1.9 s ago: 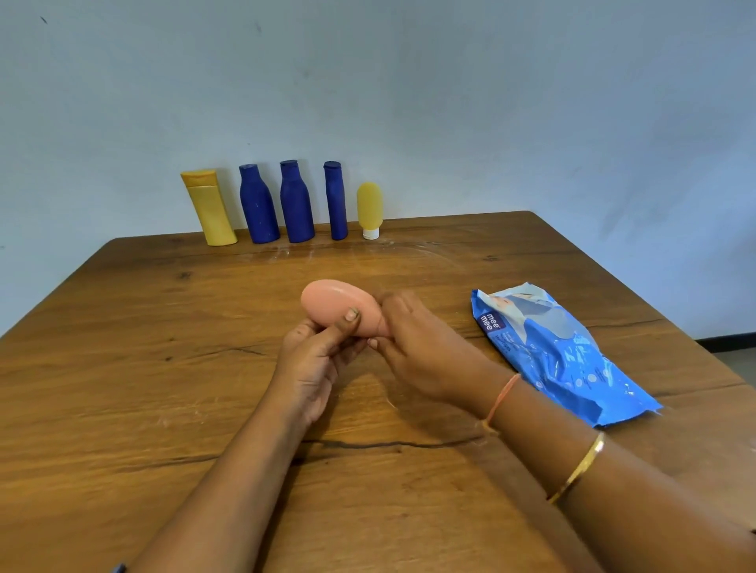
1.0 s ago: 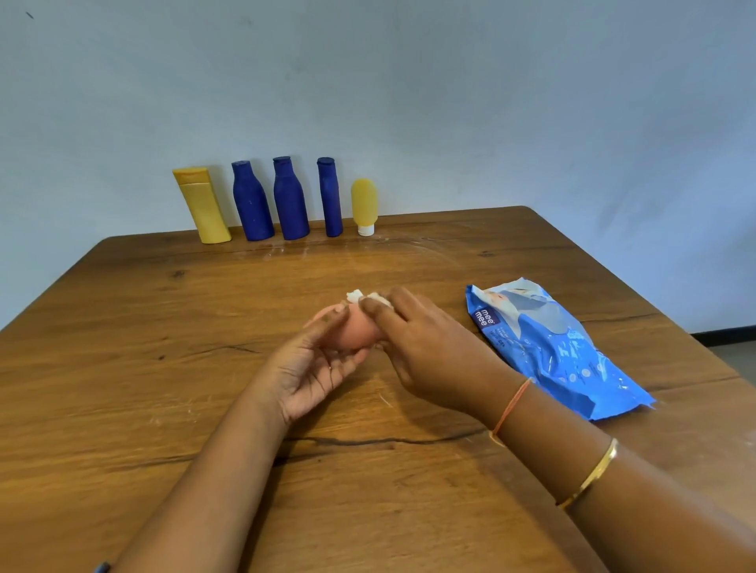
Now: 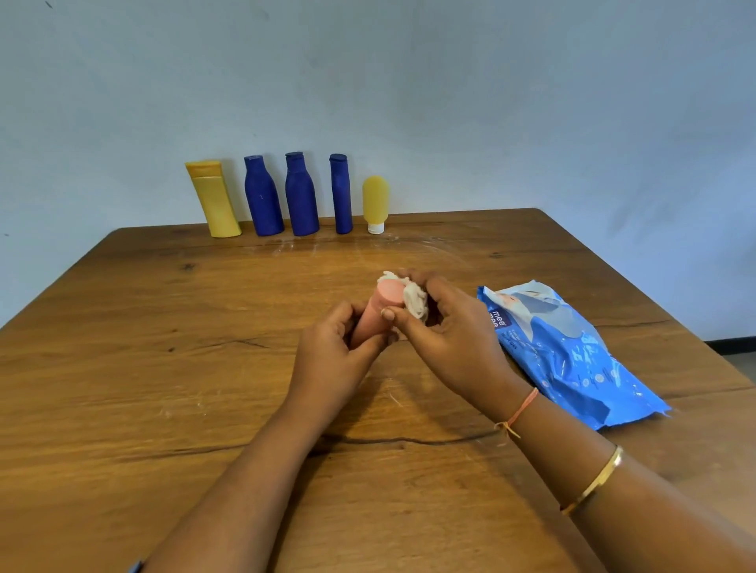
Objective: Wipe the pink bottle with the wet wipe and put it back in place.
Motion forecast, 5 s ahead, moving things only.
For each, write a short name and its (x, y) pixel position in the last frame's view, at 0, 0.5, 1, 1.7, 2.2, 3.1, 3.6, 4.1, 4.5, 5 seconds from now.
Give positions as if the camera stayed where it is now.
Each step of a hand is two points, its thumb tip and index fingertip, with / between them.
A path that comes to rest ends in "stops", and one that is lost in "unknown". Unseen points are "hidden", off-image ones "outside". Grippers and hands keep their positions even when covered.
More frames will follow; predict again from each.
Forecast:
pink bottle: (376, 312) (369, 319) (369, 335) (372, 332) (376, 328) (364, 316) (365, 325) (349, 318) (366, 296) (393, 243)
white wet wipe: (410, 297) (404, 283) (386, 289) (363, 298) (366, 297) (368, 285) (361, 299) (364, 298) (466, 291) (445, 281)
left hand: (395, 333)/(384, 313) (391, 334)/(377, 311) (392, 337)/(396, 318) (391, 335)/(386, 323) (391, 338)/(387, 324) (382, 329)/(372, 309) (381, 328)/(376, 314) (373, 323)/(367, 298) (371, 320)/(362, 266) (393, 248)/(371, 221)
right hand: (386, 310)/(395, 270) (410, 255)/(409, 270) (362, 290)/(359, 260) (381, 327)/(362, 279) (387, 319)/(364, 265) (396, 306)/(371, 258) (385, 311)/(354, 269) (397, 325)/(368, 280) (478, 264)/(456, 275) (423, 247)/(418, 217)

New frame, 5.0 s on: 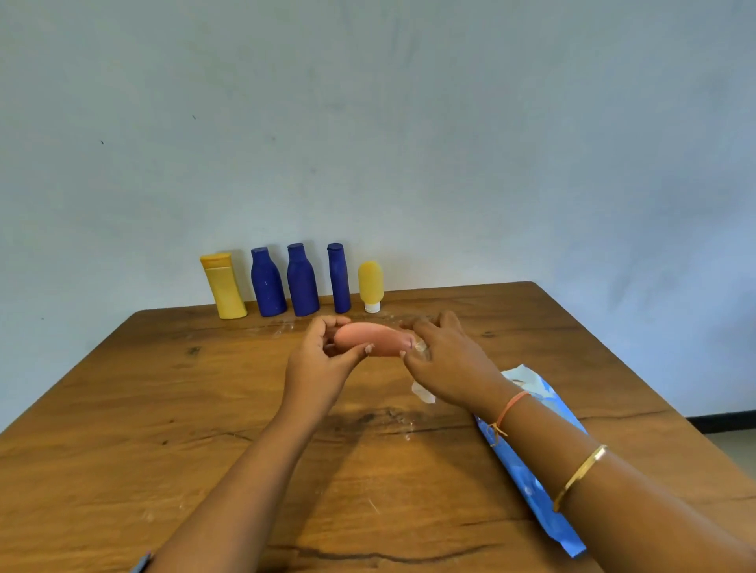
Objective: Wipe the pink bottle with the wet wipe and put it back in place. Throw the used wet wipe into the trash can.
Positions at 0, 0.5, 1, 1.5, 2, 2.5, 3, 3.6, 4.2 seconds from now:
pink bottle: (373, 339) (404, 291) (413, 274) (407, 278) stops
white wet wipe: (423, 376) (424, 319) (418, 296) (412, 301) (414, 299) (420, 301) (379, 385) (328, 343) (132, 287)
left hand: (373, 344)/(352, 319) (404, 281)/(394, 260) (411, 268)/(413, 248) (403, 275)/(403, 254) (407, 281)/(399, 248) (402, 303)/(404, 275) (357, 394)/(362, 371) (330, 361)/(320, 330) (127, 299)/(128, 290)
right hand: (400, 344)/(398, 313) (409, 292)/(413, 269) (415, 271)/(417, 265) (408, 276)/(409, 271) (407, 277)/(419, 258) (421, 287)/(413, 285) (387, 401)/(379, 361) (328, 349)/(323, 336) (142, 292)/(136, 281)

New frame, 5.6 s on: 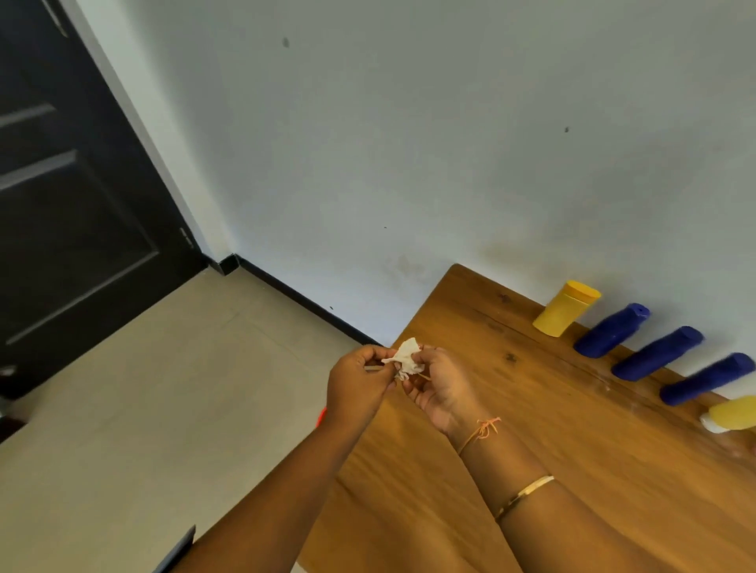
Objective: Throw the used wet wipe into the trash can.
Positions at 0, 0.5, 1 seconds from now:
white wet wipe: (406, 357) (352, 335) (333, 352)
left hand: (400, 360)/(399, 354) (347, 337)/(342, 328) (328, 352)/(326, 346)
right hand: (413, 361)/(409, 350) (362, 334)/(355, 323) (333, 355)/(330, 342)

